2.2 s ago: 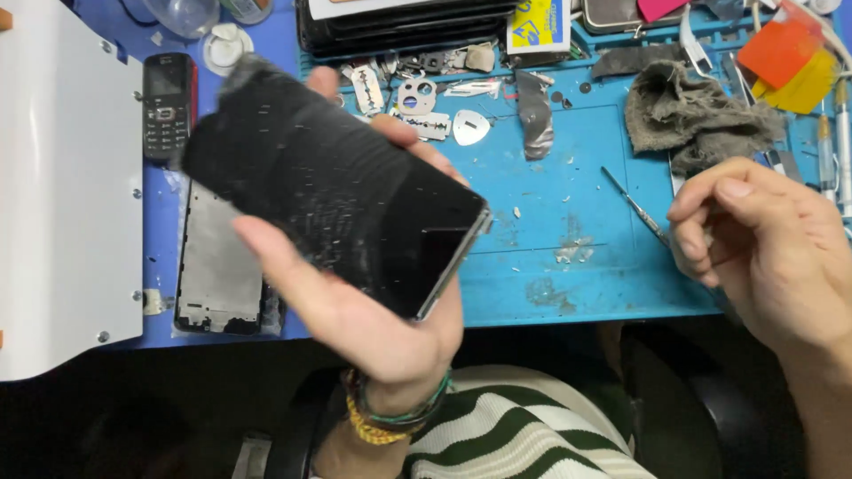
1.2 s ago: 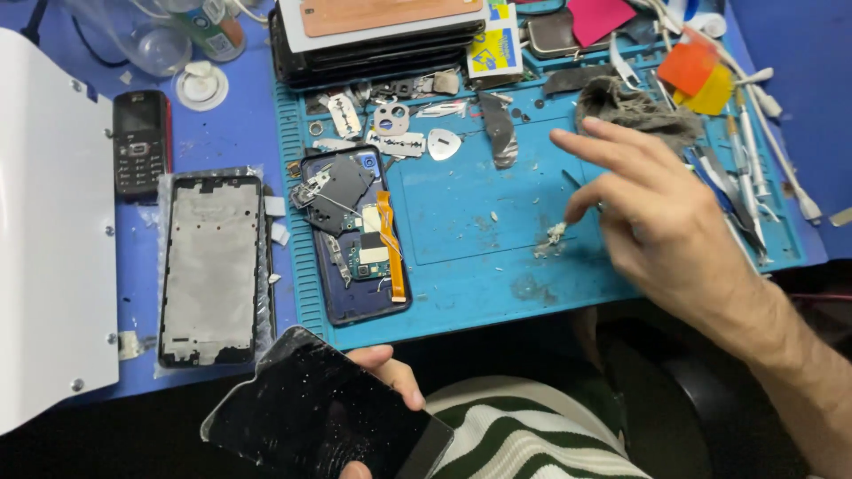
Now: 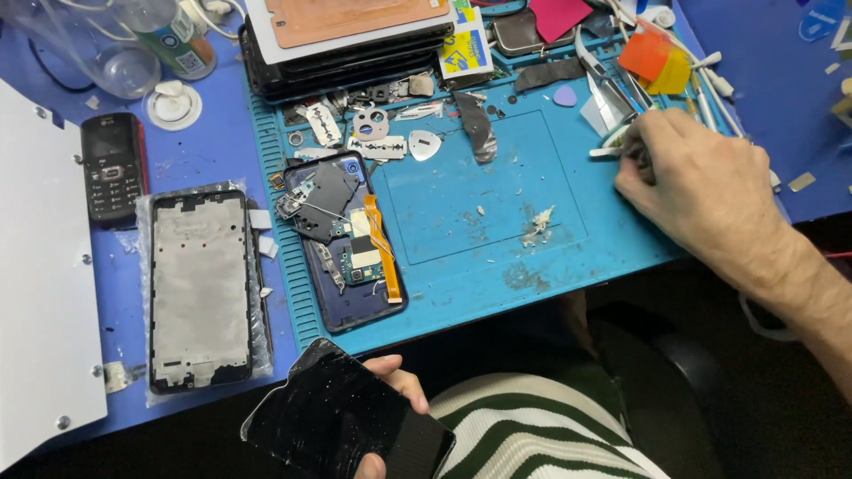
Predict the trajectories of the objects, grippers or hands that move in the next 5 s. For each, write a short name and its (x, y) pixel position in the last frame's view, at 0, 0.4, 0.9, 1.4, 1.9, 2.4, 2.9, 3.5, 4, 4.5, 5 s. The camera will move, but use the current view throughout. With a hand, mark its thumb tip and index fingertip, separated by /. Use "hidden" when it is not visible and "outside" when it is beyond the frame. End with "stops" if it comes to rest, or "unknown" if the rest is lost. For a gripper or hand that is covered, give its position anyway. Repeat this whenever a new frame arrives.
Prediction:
black phone display panel: (346, 419) (348, 420) (354, 438) (350, 442) (353, 441) (358, 428) (370, 423) (401, 416) (411, 413) (489, 265) (531, 226)
gray frayed rag: (642, 157) (665, 200) (550, 192) (465, 197) (444, 173) (409, 162) (415, 214) (758, 378) (781, 396) (690, 291) (608, 236)
left hand: (384, 451)/(396, 355) (386, 447)/(400, 350) (386, 472)/(402, 358) (377, 468)/(390, 363) (384, 468)/(392, 363) (386, 462)/(398, 356) (394, 466)/(403, 351) (406, 457)/(430, 347) (485, 419)/(402, 328) (519, 261)/(457, 187) (542, 245)/(473, 149)
right hand: (632, 155)/(653, 142) (656, 177)/(687, 177) (556, 199)/(548, 199) (481, 203)/(461, 187) (464, 177)/(441, 161) (420, 167)/(410, 151) (433, 219)/(426, 205) (767, 368)/(740, 364) (807, 393)/(756, 386) (654, 320)/(678, 310) (581, 267)/(559, 175)

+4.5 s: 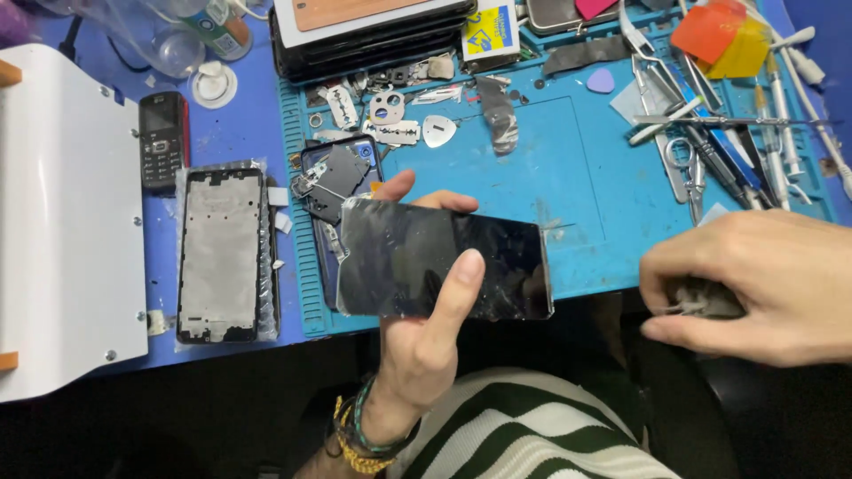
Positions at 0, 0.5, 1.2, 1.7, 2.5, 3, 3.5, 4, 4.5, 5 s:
black phone display panel: (443, 262) (517, 221) (518, 188) (527, 120) (511, 104) (483, 176) (456, 174) (474, 181) (511, 182) (534, 206)
gray frayed rag: (703, 301) (612, 235) (630, 208) (641, 210) (600, 263) (602, 244) (602, 277) (590, 268) (614, 218) (607, 192)
left hand: (471, 260)/(419, 182) (505, 244)/(441, 142) (444, 261)/(388, 246) (492, 170)/(495, 169) (408, 165)/(437, 59) (371, 101)/(517, 41) (334, 109)/(465, 32) (348, 115)/(475, 43) (510, 148)/(491, 121) (537, 169)/(513, 134)
right hand: (660, 328)/(691, 320) (582, 265)/(566, 164) (583, 253)/(577, 157) (575, 261)/(589, 169) (614, 172)/(568, 159) (566, 165)/(546, 173) (554, 220)/(543, 242) (551, 212)/(534, 222) (574, 179)/(578, 174) (574, 129)/(577, 130)

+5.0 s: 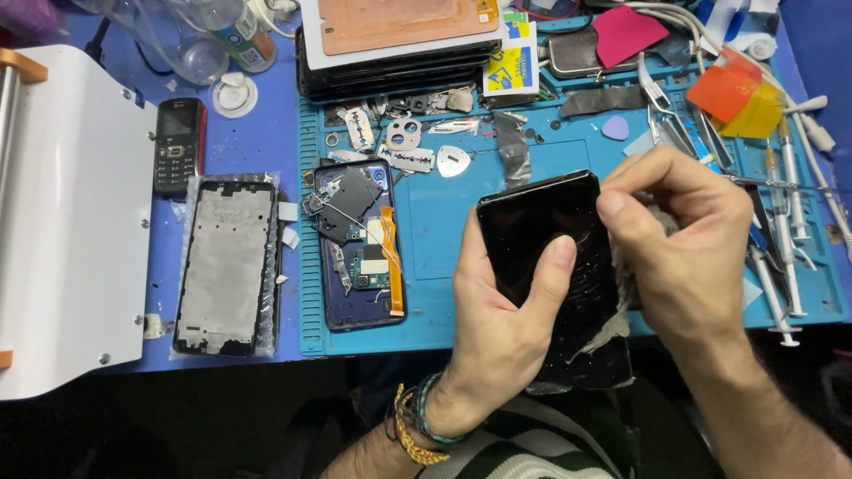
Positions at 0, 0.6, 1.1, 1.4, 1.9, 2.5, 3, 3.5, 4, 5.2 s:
black phone display panel: (556, 279) (555, 275) (556, 277) (543, 270) (516, 252) (496, 242) (436, 217) (463, 186) (436, 206) (447, 225)
gray frayed rag: (632, 273) (657, 226) (658, 219) (660, 233) (637, 258) (631, 261) (643, 299) (598, 285) (602, 293) (586, 299)
left hand: (567, 249)/(545, 209) (561, 242)/(530, 204) (567, 254)/(533, 210) (558, 245)/(524, 204) (505, 219)/(479, 189) (483, 217)/(460, 191) (399, 187)/(377, 157) (384, 236)/(475, 144) (347, 218)/(468, 120) (369, 252)/(483, 156)
right hand: (605, 205)/(608, 206) (604, 216)/(608, 221) (608, 202)/(612, 207) (606, 214)/(614, 220) (584, 257)/(595, 261) (577, 262)/(587, 264) (588, 302)/(592, 304) (570, 245)/(565, 249) (580, 250)/(565, 248) (576, 262)/(562, 274)

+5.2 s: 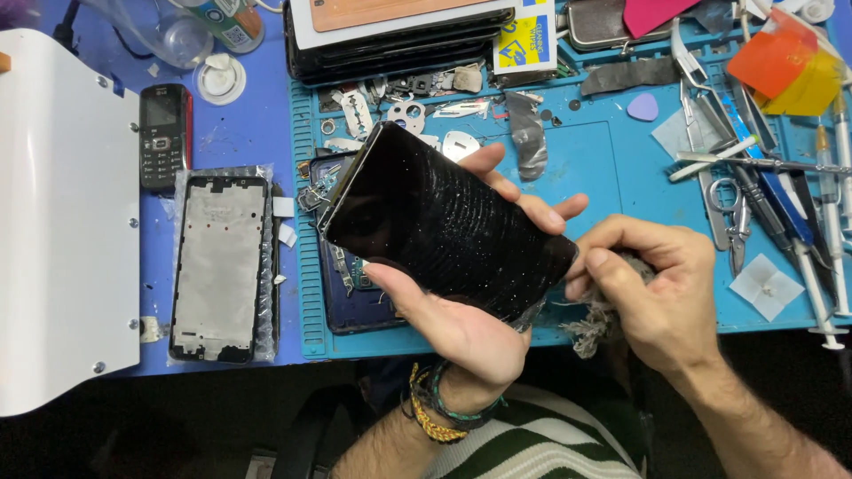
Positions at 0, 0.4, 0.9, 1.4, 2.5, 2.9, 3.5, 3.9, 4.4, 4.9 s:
black phone display panel: (449, 226) (450, 224) (450, 224) (454, 213) (457, 206) (458, 204) (462, 199) stops
gray frayed rag: (606, 303) (602, 312) (606, 304) (601, 306) (601, 307) (601, 308) (602, 306) (597, 313) stops
left hand: (359, 269)/(490, 149) (358, 271)/(492, 148) (360, 266)/(497, 146) (365, 230)/(484, 135) (365, 209)/(497, 128) (368, 204)/(496, 124) (371, 206)/(492, 125) (369, 204)/(501, 125) (368, 207)/(501, 126) (368, 201)/(501, 129)
right hand: (596, 261)/(579, 275) (609, 261)/(581, 273) (577, 252)/(574, 270) (578, 261)/(570, 266) (574, 263)/(564, 260) (578, 256)/(564, 259) (571, 256)/(562, 258) (580, 251)/(562, 267) (582, 252)/(564, 263) (589, 248)/(564, 252)

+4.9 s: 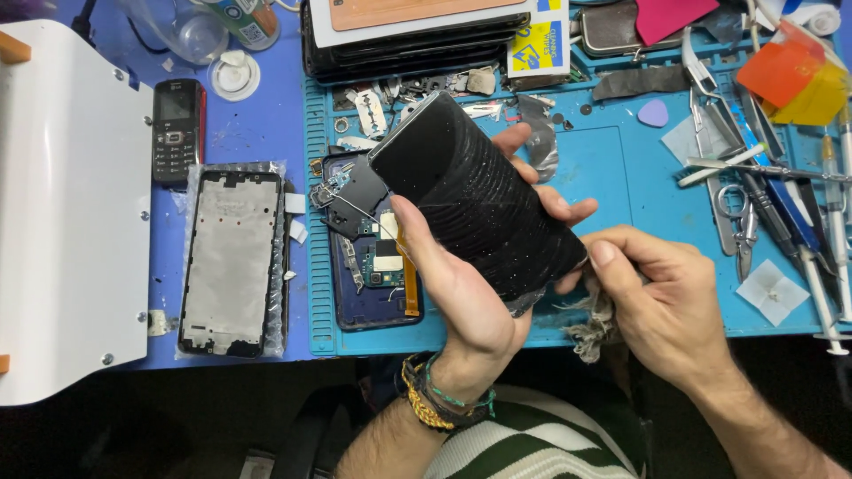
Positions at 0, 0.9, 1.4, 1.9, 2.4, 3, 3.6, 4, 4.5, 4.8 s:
black phone display panel: (477, 204) (485, 209) (485, 207) (463, 225) (457, 230) (447, 242) (450, 248) (444, 239) (455, 246) (471, 234)
gray frayed rag: (596, 317) (602, 324) (596, 319) (588, 323) (588, 327) (584, 339) (589, 323) (580, 338) (586, 327) (615, 325)
left hand: (384, 198)/(515, 133) (394, 195)/(530, 134) (388, 202)/(523, 132) (369, 249)/(479, 139) (369, 280)/(478, 143) (372, 316)/(465, 154) (370, 313)/(461, 157) (361, 299)/(456, 149) (372, 304)/(467, 155) (373, 244)/(465, 141)
right hand: (595, 251)/(570, 255) (598, 267)/(585, 277) (603, 237)/(573, 261) (603, 238)/(575, 259) (598, 243)/(572, 254) (587, 250)/(566, 279) (600, 236)/(578, 269) (581, 257)/(561, 285) (597, 245)/(583, 280) (600, 258)/(591, 219)

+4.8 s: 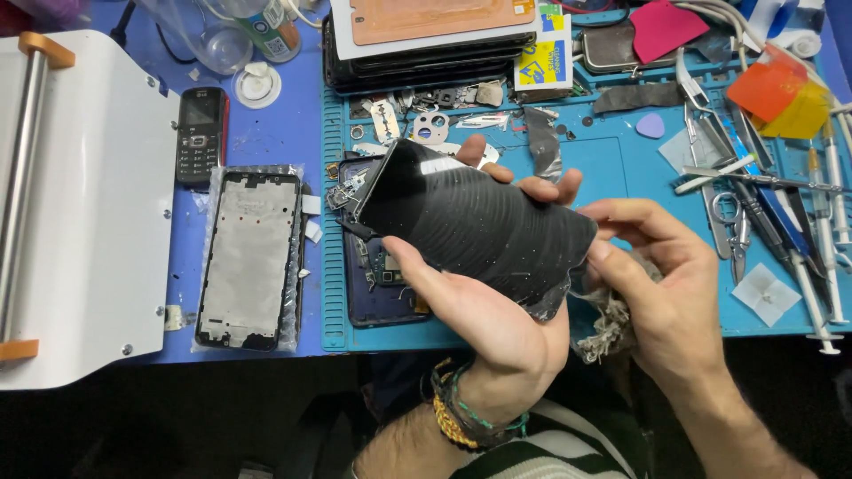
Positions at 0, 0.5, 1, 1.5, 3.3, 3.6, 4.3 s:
black phone display panel: (475, 229) (470, 224) (471, 233) (471, 226) (455, 299) (466, 272) (504, 235)
gray frayed rag: (610, 317) (587, 326) (603, 329) (602, 330) (620, 328) (611, 338) (623, 320)
right hand: (595, 255)/(586, 219) (589, 246)/(571, 243) (581, 288)/(570, 256) (580, 293)/(573, 259) (613, 287)/(590, 292) (615, 284)/(603, 306) (630, 262)/(598, 283)

